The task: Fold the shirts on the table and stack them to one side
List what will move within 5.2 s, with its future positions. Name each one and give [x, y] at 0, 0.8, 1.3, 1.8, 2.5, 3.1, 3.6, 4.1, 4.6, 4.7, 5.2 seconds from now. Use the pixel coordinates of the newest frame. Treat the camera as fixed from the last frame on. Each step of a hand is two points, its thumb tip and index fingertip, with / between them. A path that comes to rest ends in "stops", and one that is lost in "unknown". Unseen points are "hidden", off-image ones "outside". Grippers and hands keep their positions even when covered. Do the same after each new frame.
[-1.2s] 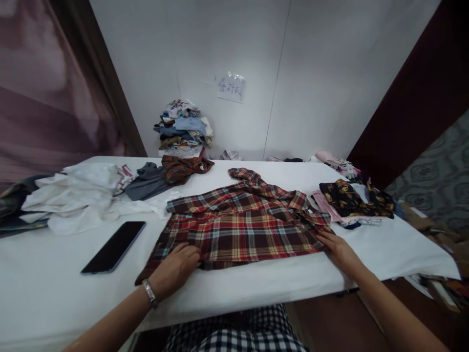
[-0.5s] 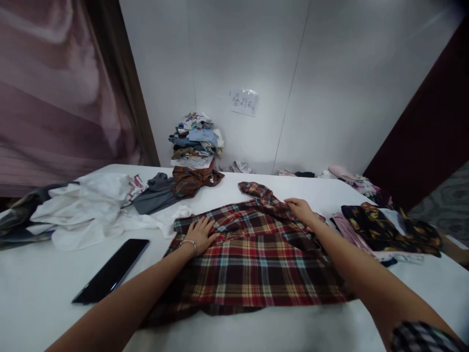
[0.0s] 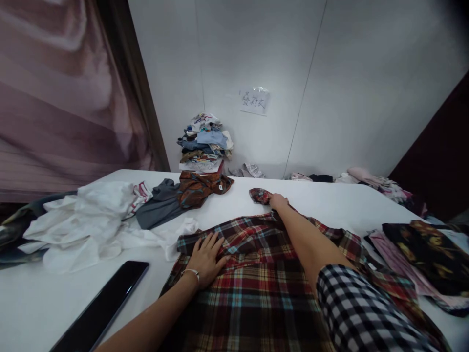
red plaid shirt: [260, 279] [260, 271] [267, 274] [273, 281] [253, 272] [253, 270] [264, 273] [274, 292] [270, 284] [278, 289] [286, 283]
left hand: [228, 255]/[224, 239] [215, 204]/[214, 205] [230, 199]/[225, 200] [213, 218]/[203, 223] [200, 218]/[195, 220] [200, 218]/[195, 221] [201, 218]/[197, 221] [255, 228]/[256, 232] unknown
right hand: [265, 191]/[266, 192] [333, 152]/[328, 151] [348, 157]/[342, 154] unknown

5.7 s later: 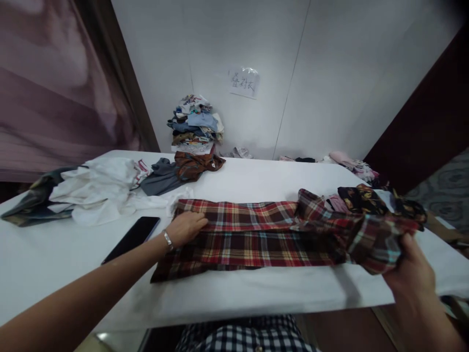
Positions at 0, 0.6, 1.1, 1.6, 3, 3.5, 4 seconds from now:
red plaid shirt: [264, 233] [260, 236] [250, 234] [247, 233] [245, 237] [244, 234] [242, 233]
left hand: [201, 224]/[203, 227] [212, 243]/[215, 240] [217, 213]/[231, 216] [219, 230]/[217, 225] unknown
right hand: [401, 231]/[401, 222] [384, 226]/[379, 215] [288, 198]/[284, 196] [290, 192]/[289, 185] [309, 201]/[307, 195] [312, 226]/[311, 218] [315, 198]/[319, 196]

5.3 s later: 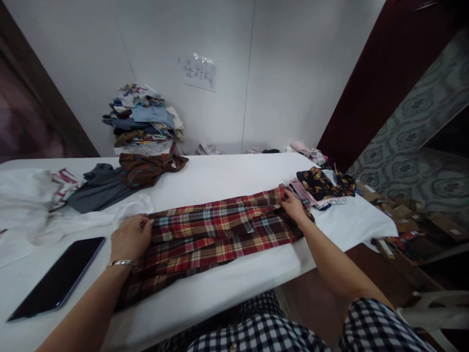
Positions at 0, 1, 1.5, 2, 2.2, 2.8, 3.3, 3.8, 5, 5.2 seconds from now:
red plaid shirt: [220, 233] [220, 232] [218, 233] [221, 231] [222, 232] [225, 230] [223, 230] [226, 230] [238, 229] [236, 228]
left hand: [154, 221]/[152, 225] [143, 214]/[140, 219] [151, 218]/[145, 222] [149, 217]/[144, 221] [149, 217]/[139, 219] [221, 250]/[223, 245] [211, 239]/[220, 237] [186, 232]/[188, 227] [143, 240]/[134, 232] [144, 230]/[136, 216]
right hand: [281, 203]/[280, 192] [280, 197]/[277, 197] [273, 190]/[270, 184] [257, 211]/[255, 199] [253, 217]/[251, 208] [259, 221]/[250, 215] [258, 224]/[251, 222] [262, 206]/[265, 198] [217, 236]/[216, 223] [215, 233]/[214, 220]

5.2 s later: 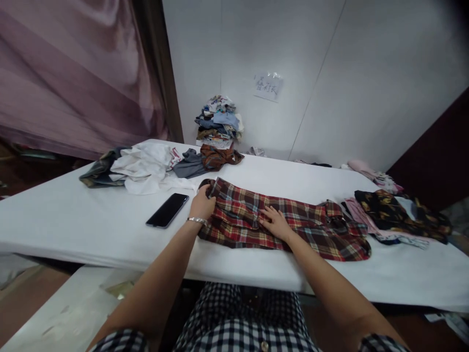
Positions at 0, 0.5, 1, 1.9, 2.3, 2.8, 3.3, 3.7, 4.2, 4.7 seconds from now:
red plaid shirt: [278, 222] [297, 225] [300, 226] [299, 226] [296, 225] [296, 226] [283, 222] [272, 225] [297, 228] [298, 228]
left hand: [213, 197]/[210, 186] [250, 194]/[250, 192] [250, 214]/[246, 203] [252, 216]/[249, 203] [247, 213]/[238, 198] [244, 205]/[234, 198] [240, 200]/[238, 197] [228, 202]/[225, 200] [263, 195]/[259, 194] unknown
right hand: [259, 220]/[259, 210] [285, 209]/[284, 203] [252, 214]/[248, 201] [242, 189]/[243, 191] [245, 184]/[246, 186] [252, 204]/[257, 197] [248, 208]/[251, 200] [253, 204]/[248, 202] [308, 215]/[288, 215] [288, 227]/[287, 218]

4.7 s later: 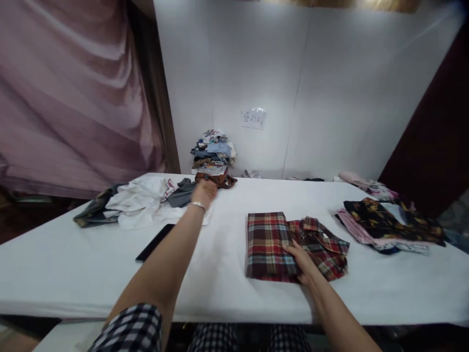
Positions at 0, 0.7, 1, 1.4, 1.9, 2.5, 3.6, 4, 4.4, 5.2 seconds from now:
red plaid shirt: [292, 247] [282, 244] [264, 248] [265, 248] [266, 248] [267, 249] [271, 248] [272, 248] [270, 249] [270, 253]
right hand: [281, 247]/[280, 238] [283, 245]/[283, 229] [289, 239]/[286, 232] [313, 237]/[314, 237] [296, 226]/[296, 217] [275, 233]/[279, 221] [280, 249]/[281, 234] [280, 247]/[281, 233] [282, 250]/[284, 238] [296, 276]/[293, 278]

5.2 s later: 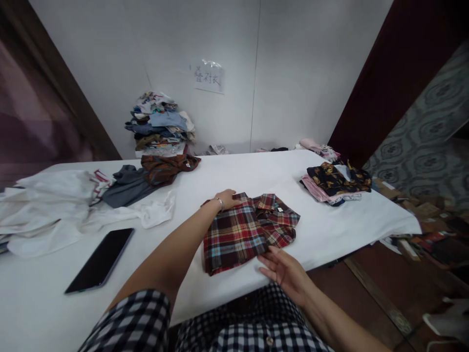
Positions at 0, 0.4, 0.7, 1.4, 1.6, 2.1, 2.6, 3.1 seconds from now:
red plaid shirt: [246, 230] [244, 228] [233, 200] [234, 221] [233, 226] [234, 226] [234, 230] [237, 232]
left hand: [240, 202]/[237, 195] [246, 202]/[240, 202] [226, 168]/[226, 168] [215, 248]/[217, 234] [212, 230]/[213, 225] [212, 226]/[211, 220] [209, 223]/[207, 219] [211, 231]/[211, 224]
right hand: [273, 249]/[270, 250] [259, 240]/[263, 232] [259, 203]/[263, 196] [266, 238]/[261, 214] [262, 225]/[264, 207] [264, 226]/[266, 230] [253, 214]/[252, 212] [260, 218]/[260, 219]

